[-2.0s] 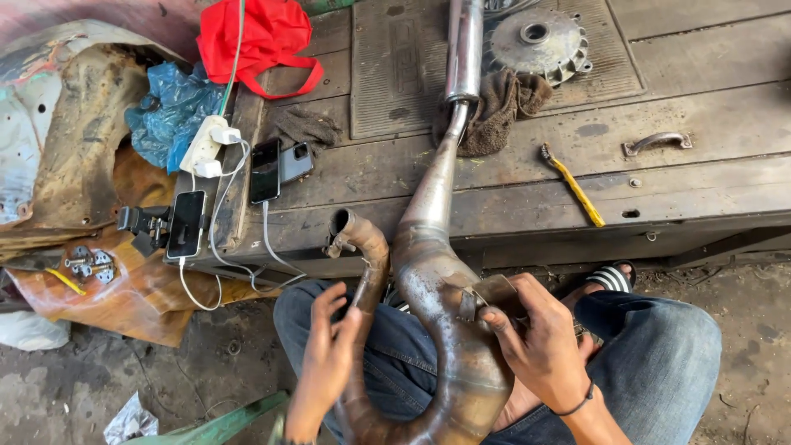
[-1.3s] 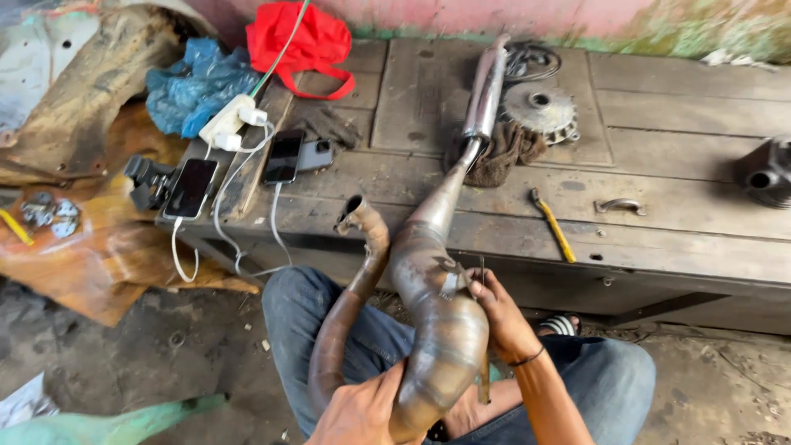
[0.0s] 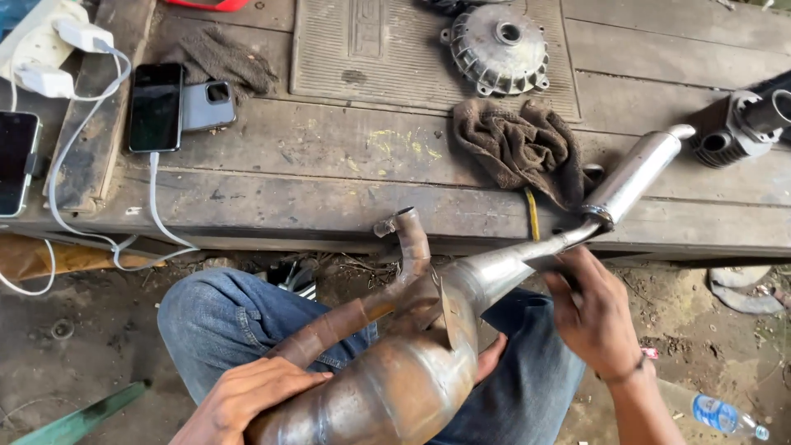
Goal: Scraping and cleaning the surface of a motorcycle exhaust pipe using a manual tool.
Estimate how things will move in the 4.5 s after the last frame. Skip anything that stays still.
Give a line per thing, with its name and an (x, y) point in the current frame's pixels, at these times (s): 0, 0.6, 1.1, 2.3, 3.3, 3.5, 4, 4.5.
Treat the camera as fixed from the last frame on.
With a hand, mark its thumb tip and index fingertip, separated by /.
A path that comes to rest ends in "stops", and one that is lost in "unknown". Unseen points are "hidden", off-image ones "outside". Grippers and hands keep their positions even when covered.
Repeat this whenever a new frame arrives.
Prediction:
metal scraper with tubular handle: (550, 263) (482, 220) (477, 223) (476, 219) (480, 224) (484, 229) stops
left hand: outside/(326, 381) (412, 278)/(393, 203) (414, 267)/(396, 214) (406, 260)/(395, 216) (401, 268)/(394, 216) (398, 262)/(394, 212) (397, 272)/(396, 217) (395, 281)/(396, 218)
right hand: (552, 274)/(550, 269) (436, 258)/(434, 230) (442, 259)/(433, 233) (426, 254)/(429, 228) (419, 264)/(424, 238) (423, 261)/(420, 231) (417, 260)/(427, 237) (415, 265)/(420, 241)

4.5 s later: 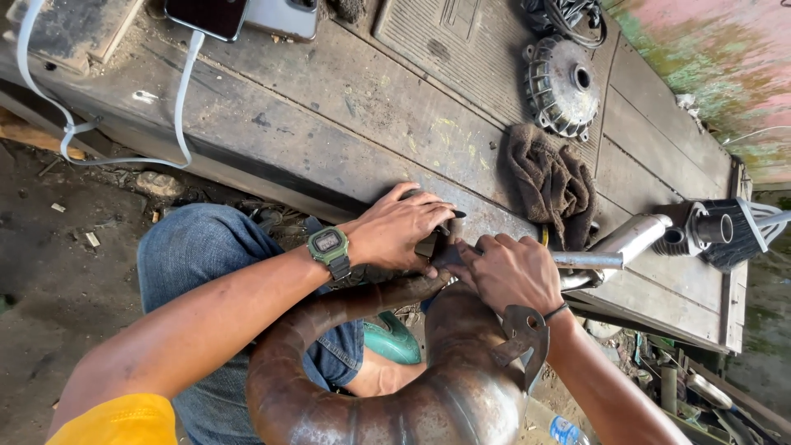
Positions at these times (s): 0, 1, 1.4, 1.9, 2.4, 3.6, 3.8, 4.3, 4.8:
metal scraper with tubular handle: (544, 258) (535, 249) (538, 253) (539, 255) (536, 252) (492, 264) (496, 267) (513, 275) (498, 283)
left hand: (437, 281)/(453, 218) (432, 277)/(448, 215) (436, 274)/(446, 216) (436, 263)/(446, 212) (432, 273)/(444, 216) (427, 247)/(444, 209) (431, 257)/(446, 211) (442, 277)/(451, 207) (431, 279)/(451, 209)
right hand: (458, 271)/(462, 246) (454, 273)/(461, 256) (452, 268)/(459, 244) (454, 261)/(463, 237) (450, 269)/(458, 245) (494, 278)/(506, 265) (497, 289)/(509, 285) (542, 296)/(546, 275) (525, 283)/(537, 288)

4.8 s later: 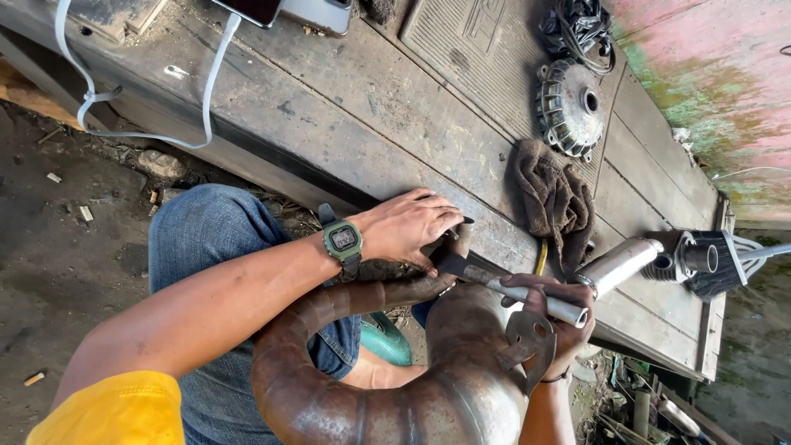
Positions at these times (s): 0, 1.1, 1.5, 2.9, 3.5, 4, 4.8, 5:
rusty exhaust pipe with chrome silencer: (466, 326) (465, 326) (465, 327) (471, 317) (483, 315) stops
metal scraper with tubular handle: (509, 288) (518, 296) (522, 299) (494, 249) stops
left hand: (437, 282)/(462, 215) (441, 264)/(464, 216) (448, 271)/(464, 214) (480, 278)/(480, 219) (498, 268)/(489, 224) (502, 281)/(494, 225) (499, 273)/(492, 227) (506, 284)/(495, 225)
right hand: (536, 289)/(547, 295) (554, 308)/(564, 310) (560, 304)/(567, 313) (512, 262)/(507, 254) (510, 262)/(503, 256) (507, 267)/(505, 266) (508, 263)/(510, 260) (507, 270)/(509, 265)

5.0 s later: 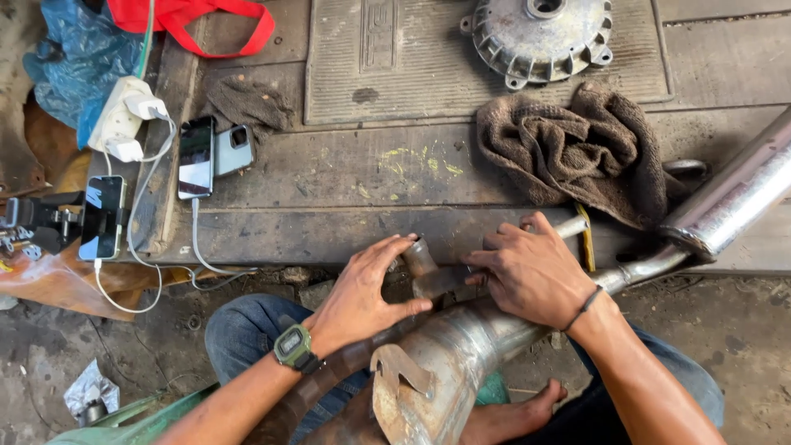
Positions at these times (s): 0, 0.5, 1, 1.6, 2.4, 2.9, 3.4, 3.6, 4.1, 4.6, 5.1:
rusty exhaust pipe with chrome silencer: (451, 346) (458, 336) (450, 337) (455, 339) (457, 339) (458, 346) (457, 342) (457, 348) (457, 350) (442, 353) (436, 355)
metal scraper with tubular handle: (501, 256) (504, 252) (498, 255) (494, 239) (491, 178) stops
yellow-handled wire brush: (586, 232) (586, 232) (586, 232) (586, 232) (589, 231) (590, 230) (657, 263) outside (519, 253) (419, 280) (422, 283)
dark brown towel rag: (573, 148) (573, 148) (573, 148) (573, 148) (573, 148) (573, 148) (531, 193) (597, 225) (489, 251) stops
left hand: (432, 310)/(413, 245) (431, 293)/(415, 234) (434, 296)/(414, 235) (447, 303)/(412, 247) (363, 292)/(362, 252) (386, 276)/(391, 252) (391, 272)/(400, 245) (393, 272)/(402, 244) (388, 272)/(401, 244) (371, 270)/(387, 254) (361, 268)/(384, 253)
right hand: (467, 282)/(483, 272) (493, 272)/(467, 253) (487, 270)/(464, 255) (473, 263)/(487, 259) (523, 196)/(526, 168) (587, 230)/(604, 221) (667, 287)/(682, 284) outside (541, 264)/(536, 250) (429, 286)/(437, 280) (437, 289)/(446, 282)

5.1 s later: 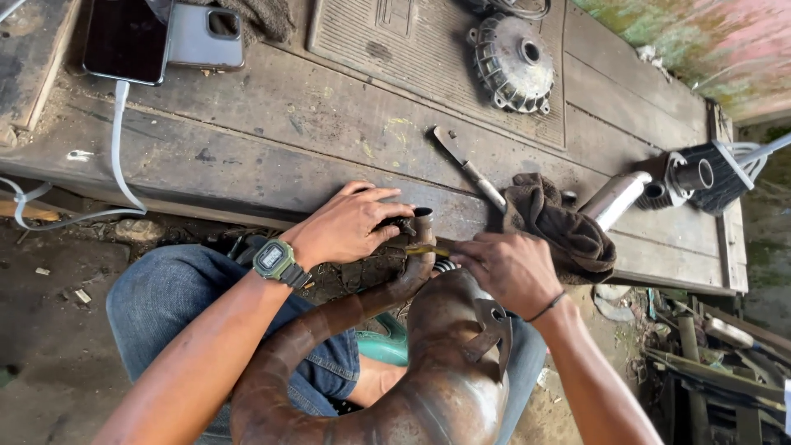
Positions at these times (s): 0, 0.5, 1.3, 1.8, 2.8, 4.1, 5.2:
yellow-handled wire brush: (439, 250) (433, 241) (443, 236) (462, 244) (463, 247) (470, 219) (453, 229)
right hand: (460, 256)/(460, 251) (456, 249)/(453, 241) (465, 247)/(458, 234) (469, 252)/(466, 241) (466, 251)/(465, 246) (475, 226)/(472, 218) (466, 235)/(464, 232)

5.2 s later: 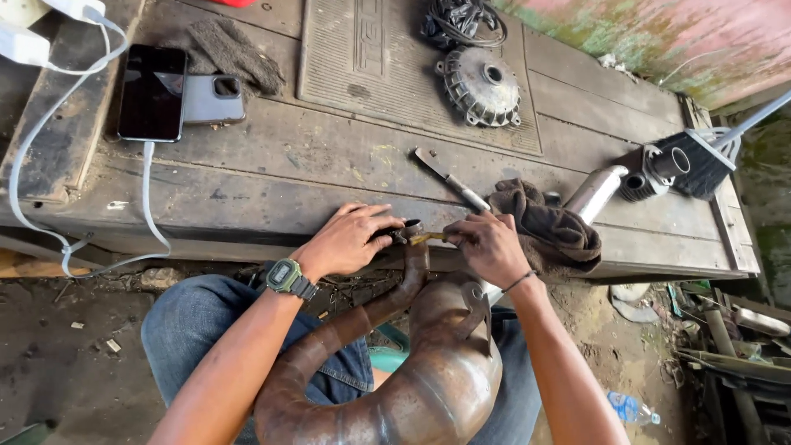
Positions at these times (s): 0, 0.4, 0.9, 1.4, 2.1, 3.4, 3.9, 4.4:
yellow-handled wire brush: (439, 236) (440, 241) (440, 259) (440, 255) (445, 258) (443, 250) (437, 254) (451, 246)
right hand: (454, 242)/(452, 241) (454, 247)/(450, 245) (459, 260)/(453, 252) (463, 259)/(457, 253) (464, 261)/(460, 254) (457, 255)/(452, 244) (452, 265)/(450, 259) (465, 251)/(462, 247)

